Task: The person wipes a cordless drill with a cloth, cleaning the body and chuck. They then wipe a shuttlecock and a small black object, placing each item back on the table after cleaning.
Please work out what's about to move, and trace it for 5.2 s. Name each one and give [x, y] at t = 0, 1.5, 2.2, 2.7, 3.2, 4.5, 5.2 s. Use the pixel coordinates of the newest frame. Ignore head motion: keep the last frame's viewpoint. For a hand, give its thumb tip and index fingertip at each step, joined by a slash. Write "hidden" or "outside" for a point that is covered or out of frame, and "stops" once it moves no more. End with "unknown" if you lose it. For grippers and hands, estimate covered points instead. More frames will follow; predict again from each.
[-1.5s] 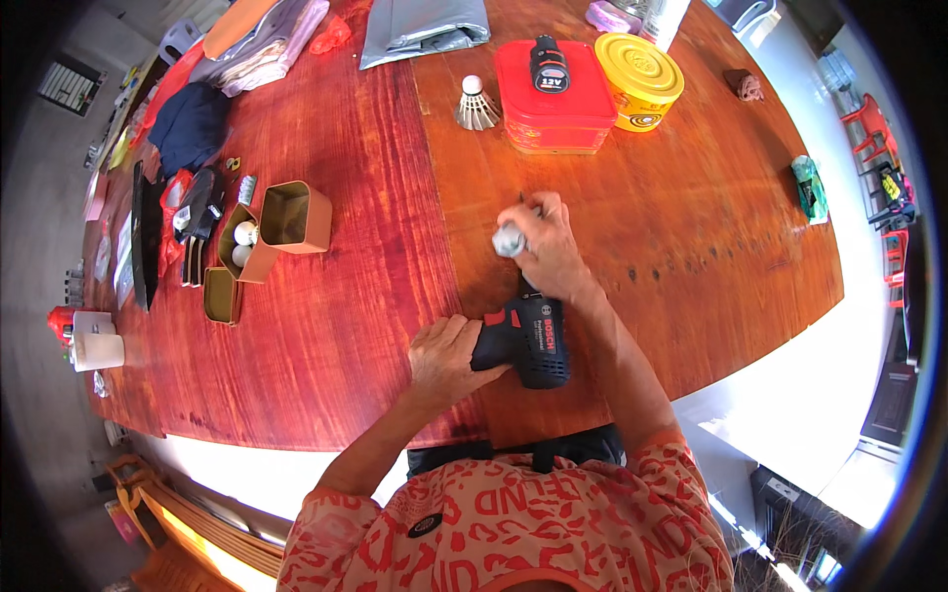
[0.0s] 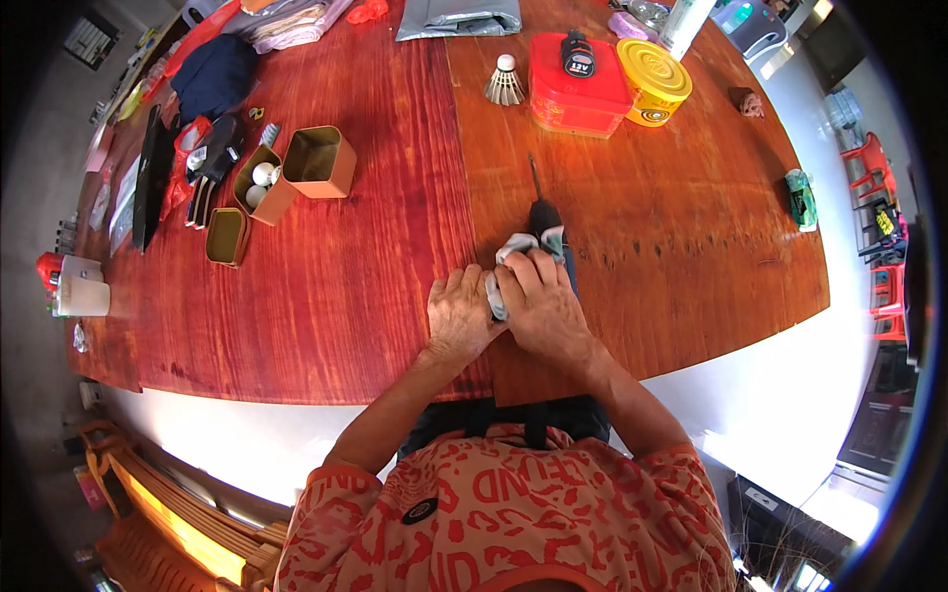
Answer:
blue Bosch cordless drill: [560, 259] [555, 266] [558, 270] [555, 261] [555, 275] [530, 290] [506, 285]
light gray cloth: [514, 255] [511, 271] [470, 286] [493, 293] [465, 301] [542, 259] [544, 315]
left hand: [511, 316]/[491, 280] [478, 324]/[457, 264] [489, 324]/[436, 252] [488, 328]/[442, 252] [480, 318]/[444, 253] [515, 315]/[498, 276] [499, 333]/[481, 276]
right hand: [511, 298]/[505, 271] [507, 298]/[507, 269] [479, 286]/[478, 277] [511, 313]/[497, 286] [481, 320]/[466, 294] [556, 268]/[543, 240] [544, 335]/[538, 295]

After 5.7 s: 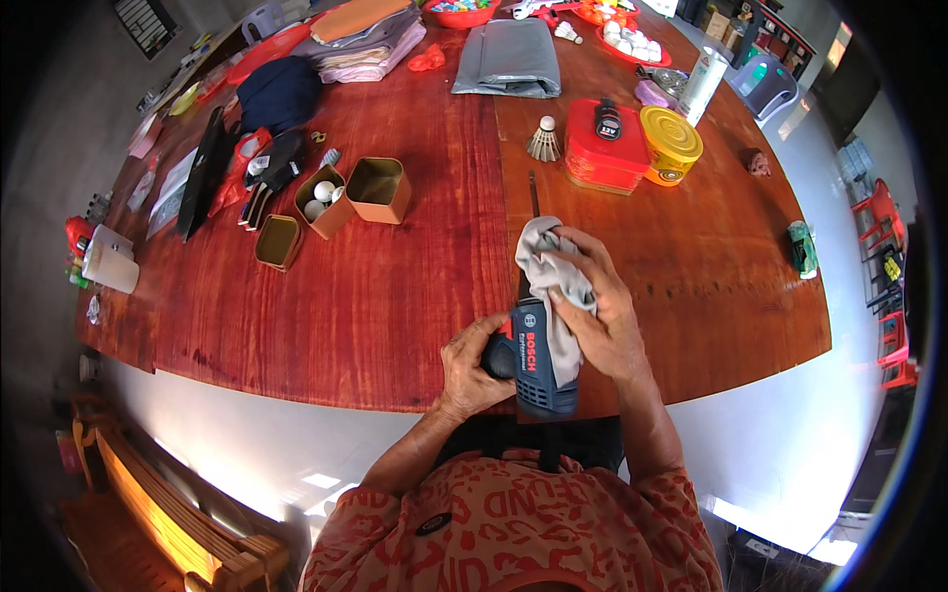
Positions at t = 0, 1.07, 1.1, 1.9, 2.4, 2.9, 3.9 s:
blue Bosch cordless drill: [530, 326] [519, 322] [514, 320] [521, 336] [525, 351] [542, 374] [535, 378]
light gray cloth: [554, 278] [589, 334] [588, 336] [597, 318] [597, 316] [619, 299] [591, 354]
left hand: [530, 363]/[508, 317] [539, 360]/[540, 340] [539, 359]/[537, 336] [537, 377]/[536, 349] [537, 389]/[538, 368] [531, 398]/[532, 384] [549, 391]/[550, 373]
right hand: [552, 295]/[551, 255] [579, 354]/[590, 308] [577, 361]/[587, 315] [579, 344]/[602, 274] [593, 328]/[605, 299] [636, 276]/[628, 267] [567, 358]/[582, 331]

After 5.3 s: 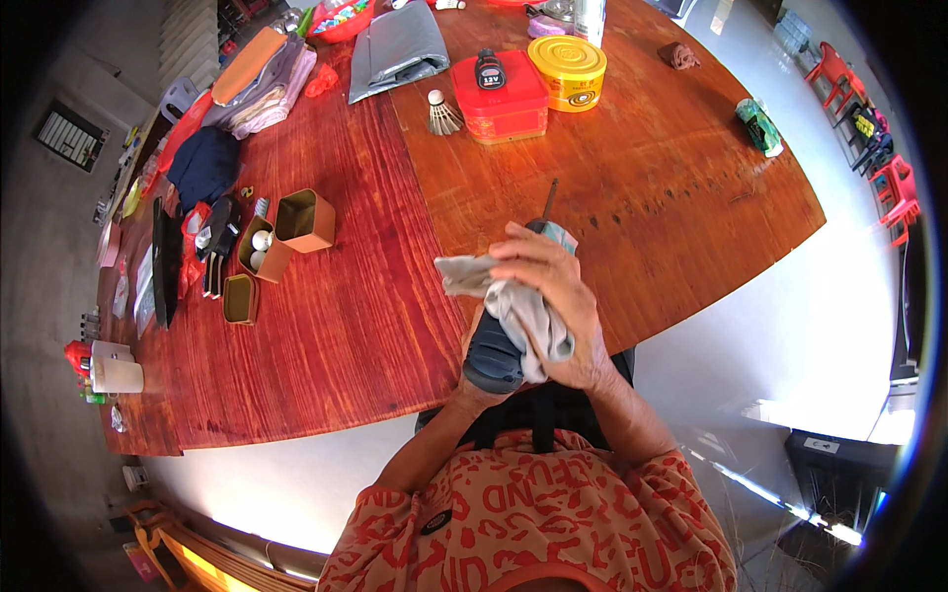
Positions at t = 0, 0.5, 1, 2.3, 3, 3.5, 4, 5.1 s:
blue Bosch cordless drill: [498, 340] [560, 265] [553, 343] [523, 297] [528, 341] [499, 258] [516, 333] [503, 325]
light gray cloth: [518, 303] [517, 383] [576, 302] [589, 286] [539, 274] [507, 313] [505, 252] [555, 305]
left hand: [514, 329]/[518, 288] [540, 360]/[525, 316] [541, 364]/[508, 319] [543, 366]/[546, 347] [549, 362]/[529, 320] [531, 361]/[501, 294] [539, 370]/[522, 323] [519, 372]/[511, 311]
right hand: [498, 309]/[499, 273] [497, 395]/[480, 371] [554, 286]/[540, 267] [599, 231]/[554, 220] [547, 236]/[552, 222] [503, 315]/[539, 253] [505, 228]/[508, 213] [529, 316]/[519, 252]

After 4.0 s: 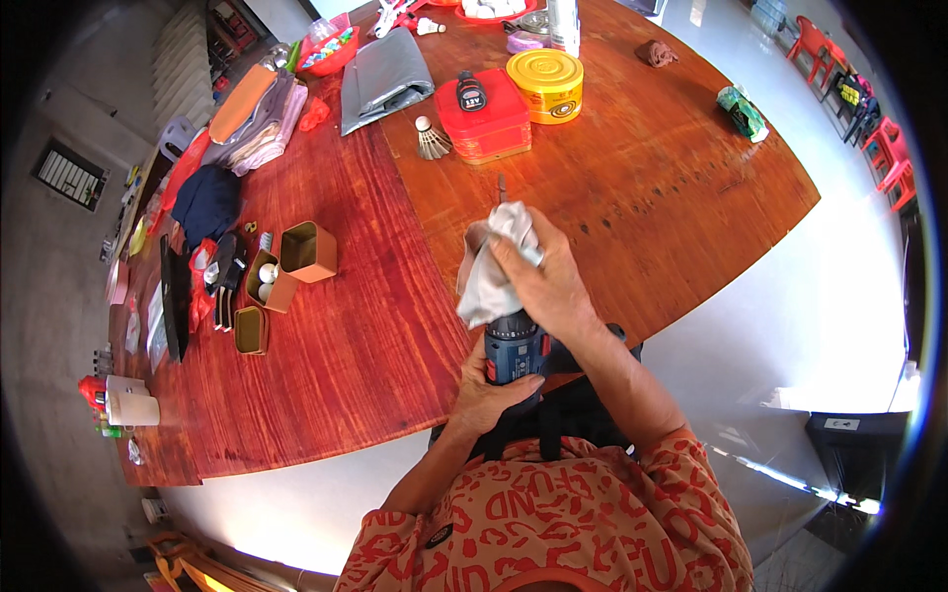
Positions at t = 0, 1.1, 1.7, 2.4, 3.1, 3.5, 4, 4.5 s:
blue Bosch cordless drill: [515, 343] [501, 337] [504, 336] [508, 336] [487, 312] [501, 320] [486, 310] [500, 323]
light gray cloth: [495, 266] [547, 312] [592, 342] [586, 334] [532, 307] [582, 309] [535, 308] [539, 295]
left hand: [540, 378]/[520, 334] [520, 380]/[508, 323] [517, 376]/[509, 319] [518, 369]/[509, 315] [488, 332]/[495, 308] [502, 340]/[500, 314] [476, 323]/[494, 310] [502, 340]/[506, 319]
right hand: [492, 243]/[495, 228] [522, 325]/[509, 265] [592, 343]/[592, 306] [577, 344]/[570, 311] [534, 353]/[528, 309] [584, 329]/[587, 295] [533, 348]/[527, 317] [550, 309]/[552, 276]

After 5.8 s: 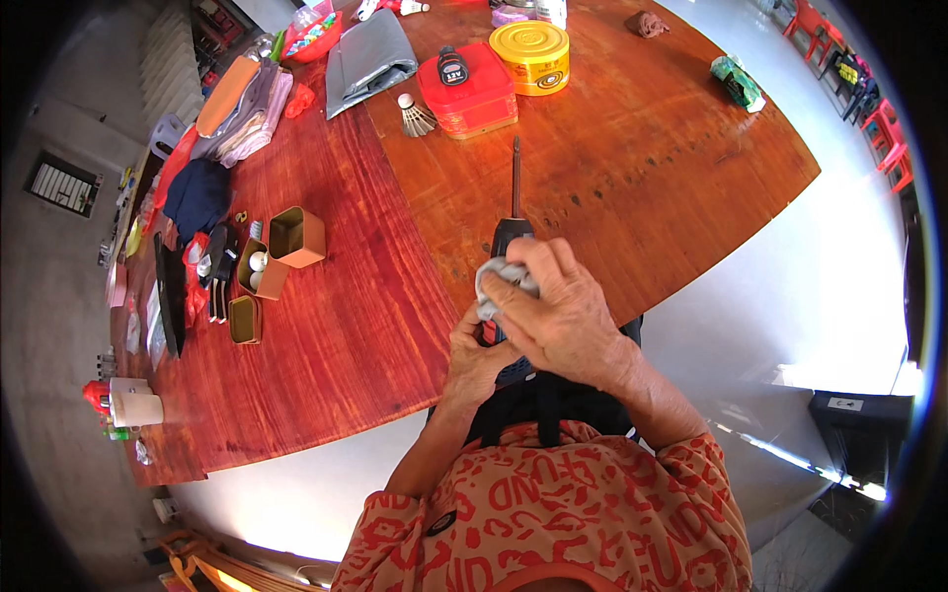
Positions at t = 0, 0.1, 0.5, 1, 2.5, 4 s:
blue Bosch cordless drill: [504, 326] [503, 268] [484, 283] [474, 280] [476, 286] [518, 329]
light gray cloth: [501, 281] [494, 305] [493, 315] [571, 257] [546, 282] [592, 270]
left hand: [528, 338]/[510, 298] [522, 337]/[504, 295] [438, 317]/[483, 293] [457, 296]/[469, 264] [468, 301]/[480, 265] [537, 360]/[522, 298]
right hand: [510, 310]/[492, 279] [499, 333]/[490, 307] [491, 348]/[486, 307] [571, 283]/[584, 246] [562, 306]/[543, 288] [598, 284]/[591, 255]

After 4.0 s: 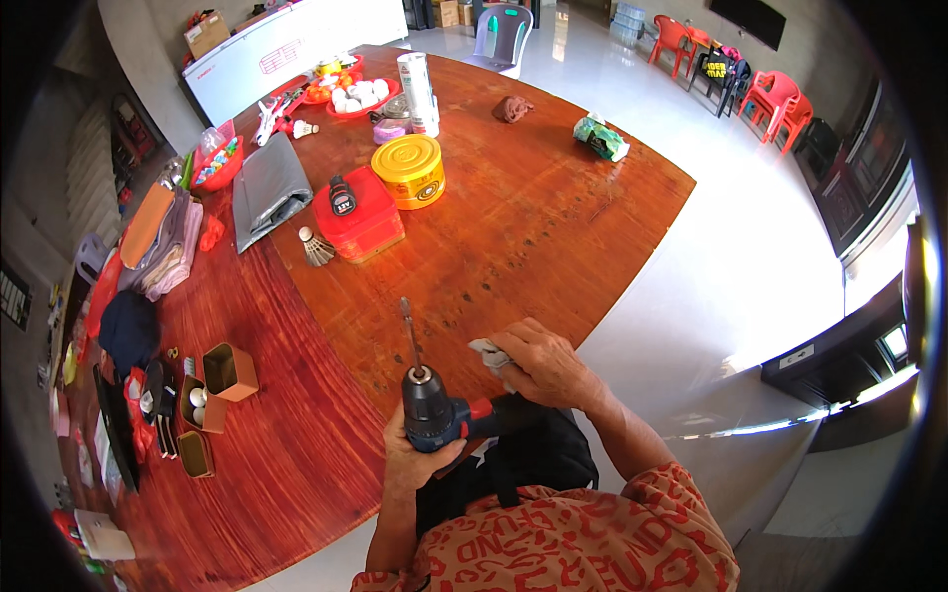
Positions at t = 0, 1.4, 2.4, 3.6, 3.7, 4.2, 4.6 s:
blue Bosch cordless drill: [441, 420] [421, 391] [406, 409] [441, 436] [441, 435] [409, 432] [418, 453]
light gray cloth: [492, 355] [469, 399] [402, 372] [425, 373] [425, 374] [422, 411] [401, 403]
left hand: [466, 441]/[438, 394] [445, 405]/[399, 358] [366, 381]/[399, 349] [390, 403]/[429, 379] [389, 404]/[427, 380] [355, 400]/[404, 376] [357, 399]/[401, 377]
right hand: [499, 365]/[487, 343] [464, 430]/[462, 402] [404, 394]/[380, 354] [414, 381]/[396, 349] [413, 382]/[396, 350] [426, 437]/[410, 381] [405, 433]/[375, 398]

